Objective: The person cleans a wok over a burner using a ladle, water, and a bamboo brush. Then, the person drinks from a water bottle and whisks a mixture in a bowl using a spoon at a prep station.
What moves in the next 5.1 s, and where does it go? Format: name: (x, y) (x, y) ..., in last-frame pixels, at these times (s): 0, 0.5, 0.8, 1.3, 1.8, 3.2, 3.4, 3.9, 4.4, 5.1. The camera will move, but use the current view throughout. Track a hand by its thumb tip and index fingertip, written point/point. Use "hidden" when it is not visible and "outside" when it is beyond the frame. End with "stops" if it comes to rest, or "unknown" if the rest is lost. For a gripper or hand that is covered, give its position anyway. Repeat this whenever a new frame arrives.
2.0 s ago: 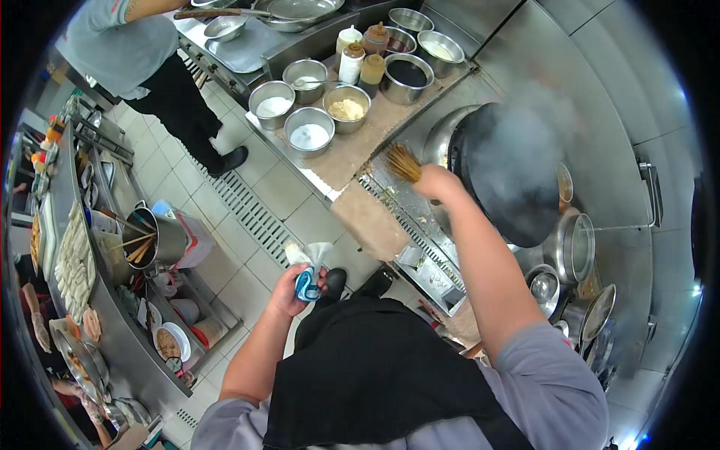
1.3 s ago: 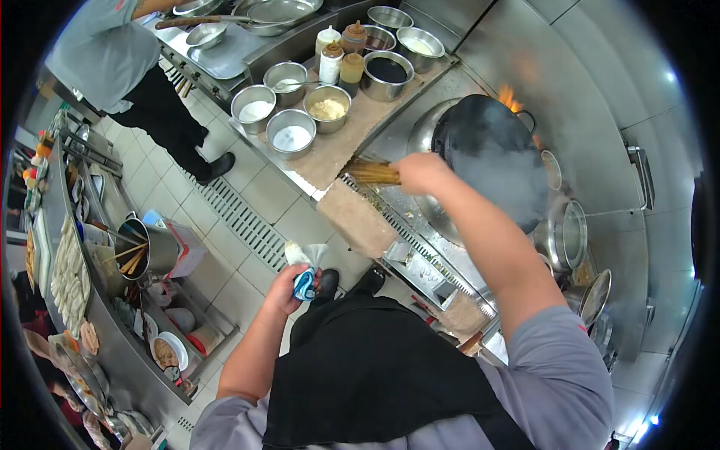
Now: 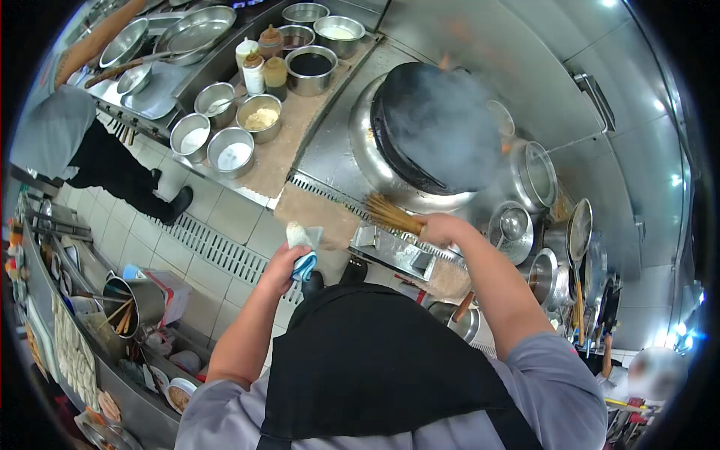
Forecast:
bamboo wok brush: (399, 218) (434, 239) (439, 254) (499, 238) (460, 244) (459, 255) stops
blue and white cloth: (303, 256) (334, 205) (338, 193) (333, 213) (342, 210) hidden hidden hidden hidden hidden
red burner valve lever: hidden hidden hidden hidden hidden (390, 273) (391, 274) (400, 277) (410, 279) (410, 279)
left hand: (307, 246)/(312, 244) (336, 198)/(335, 197) (334, 184)/(331, 182) (332, 203)/(326, 196) (336, 220)/(328, 200) (388, 255)/(389, 258) (385, 257)/(387, 261) (365, 300)/(359, 297) (366, 322)/(362, 317) (334, 337)/(333, 330)
right hand: (423, 236)/(416, 213) (455, 277)/(449, 247) (461, 288)/(455, 262) (491, 265)/(502, 253) (450, 267)/(468, 256) (393, 446)/(393, 446) (422, 438)/(426, 437) (342, 437)/(343, 437) (329, 441)/(331, 439) (280, 449)/(272, 448)

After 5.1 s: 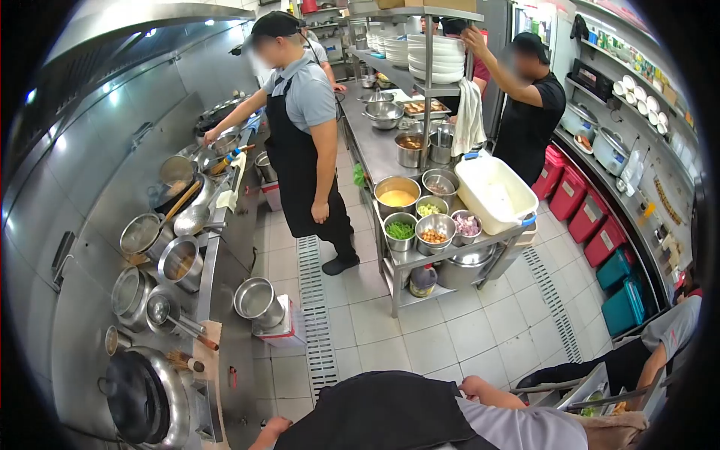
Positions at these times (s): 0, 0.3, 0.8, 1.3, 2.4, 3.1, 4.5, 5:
left hand: (291, 425)/(291, 424) (287, 427)/(287, 423) (289, 428)/(285, 429) (293, 424)/(288, 426) (292, 433)/(290, 439) (295, 432)/(292, 438) (292, 430)/(288, 431) (279, 400)/(275, 397)
right hand: (458, 388)/(463, 394) (449, 375)/(452, 377) (449, 379)/(455, 385) (450, 382)/(456, 388) (452, 382)/(454, 377) (449, 376)/(452, 377) (450, 378)/(456, 383) (445, 403)/(450, 404)

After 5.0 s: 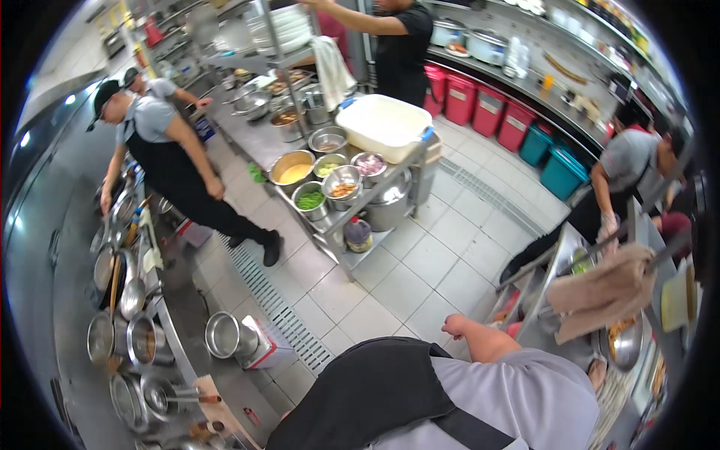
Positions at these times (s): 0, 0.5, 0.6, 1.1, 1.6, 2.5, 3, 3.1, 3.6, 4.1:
brown hand towel: (602, 291) (602, 291) (602, 291) (602, 291) (605, 288) (629, 319) (637, 305) (631, 298) (599, 317) (602, 289)
left hand: (301, 412)/(296, 411) (277, 390)/(273, 384) (280, 388)/(277, 381) (347, 355)/(345, 340) (608, 311)/(615, 265) (652, 361)/(651, 350) (644, 325)/(639, 316) (628, 298)/(623, 288) (603, 342)/(596, 346) (580, 346)/(578, 339)
right hand: (442, 329)/(447, 328) (437, 390)/(441, 387) (440, 402)/(446, 398) (442, 406)/(449, 395) (545, 389)/(547, 374) (621, 341)/(623, 316) (623, 354)/(626, 330) (617, 380)/(620, 351) (595, 363)/(610, 339) (594, 323)/(591, 309)

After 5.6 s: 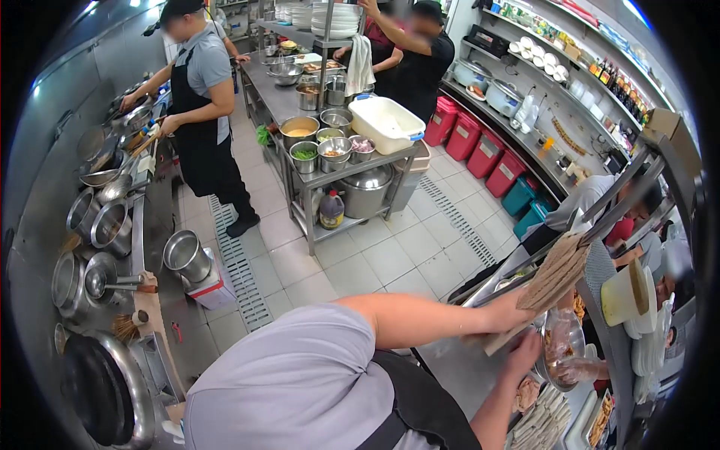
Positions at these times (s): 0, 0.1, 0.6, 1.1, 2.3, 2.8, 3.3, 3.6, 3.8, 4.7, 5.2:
brown hand towel: (549, 281) (547, 283) (532, 292) (533, 290) (537, 282) hidden hidden hidden hidden hidden hidden
left hand: (535, 313)/(536, 296) (526, 317)/(527, 297) (326, 317)/(331, 313) (218, 355)/(216, 355) (247, 318)/(243, 322) (274, 277)/(270, 280) (251, 274)/(249, 279) (239, 197)/(239, 202) (238, 219)/(236, 224) (263, 233)/(259, 238) (273, 241)/(269, 248)
right hand: (530, 329)/(522, 335) (550, 310)/(542, 312) (545, 279)/(533, 284) (548, 280)/(536, 284) (495, 301)/(505, 304) (386, 254)/(389, 252) (349, 179)/(351, 180) (337, 107)/(339, 108) (337, 91)/(338, 92) (356, 86)/(356, 87) (310, 118)/(310, 121)

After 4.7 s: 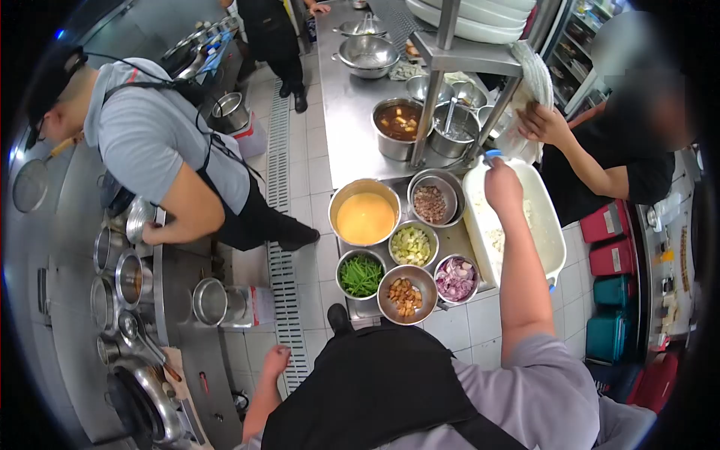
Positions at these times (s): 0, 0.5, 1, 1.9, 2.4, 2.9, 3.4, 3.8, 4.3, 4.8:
metal spoon: hidden (358, 215) (373, 221) (377, 232) (370, 232) (368, 224) hidden hidden hidden (363, 214)
left hand: (289, 350)/(285, 347) (294, 378)/(290, 378) (301, 411)/(299, 411) (278, 387)/(277, 392) (288, 380)/(286, 379) (294, 391)/(292, 385) (260, 349)/(259, 349) outside unknown
right hand: (491, 172)/(491, 168) (385, 208)/(385, 208) (391, 214)/(391, 213) (390, 212)/(391, 212) (383, 216)/(386, 214) (383, 216)/(386, 213) (383, 216)/(385, 214) (382, 224)/(382, 223) unknown

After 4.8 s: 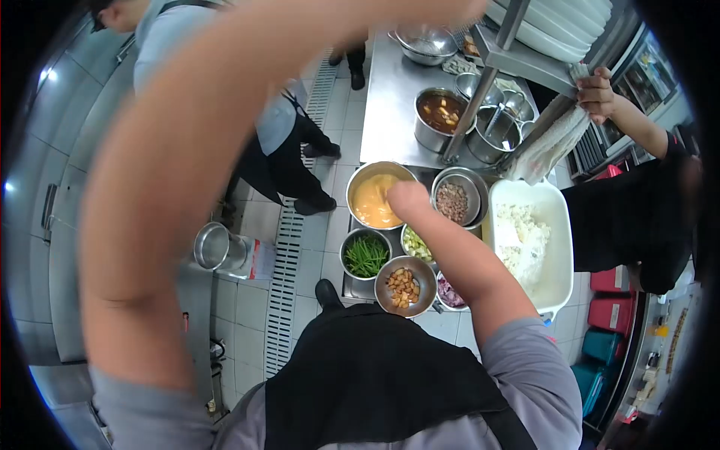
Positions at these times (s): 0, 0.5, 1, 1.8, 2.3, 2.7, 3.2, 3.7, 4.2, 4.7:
metal spoon: (384, 193) (399, 192) (383, 214) (384, 204) (379, 207) (385, 200) (391, 186) (394, 201) (370, 184) (378, 210)
left hand: (447, 29)/(455, 1) (284, 350)/(278, 344) (263, 290)/(263, 288) (247, 314)/(246, 314) (253, 290)/(252, 291) (251, 299)/(248, 301) (257, 298)/(256, 296) (258, 296)/(255, 295) (258, 295)/(256, 296) (258, 304)/(260, 302)
right hand: (401, 200)/(403, 199) (408, 195)/(410, 196) (392, 213)/(407, 210) (400, 212)/(403, 214) (398, 206)/(401, 208) (397, 209)/(402, 207) (402, 200)/(406, 201) (409, 208)/(411, 208) (393, 197)/(396, 197) (393, 208)/(397, 209)

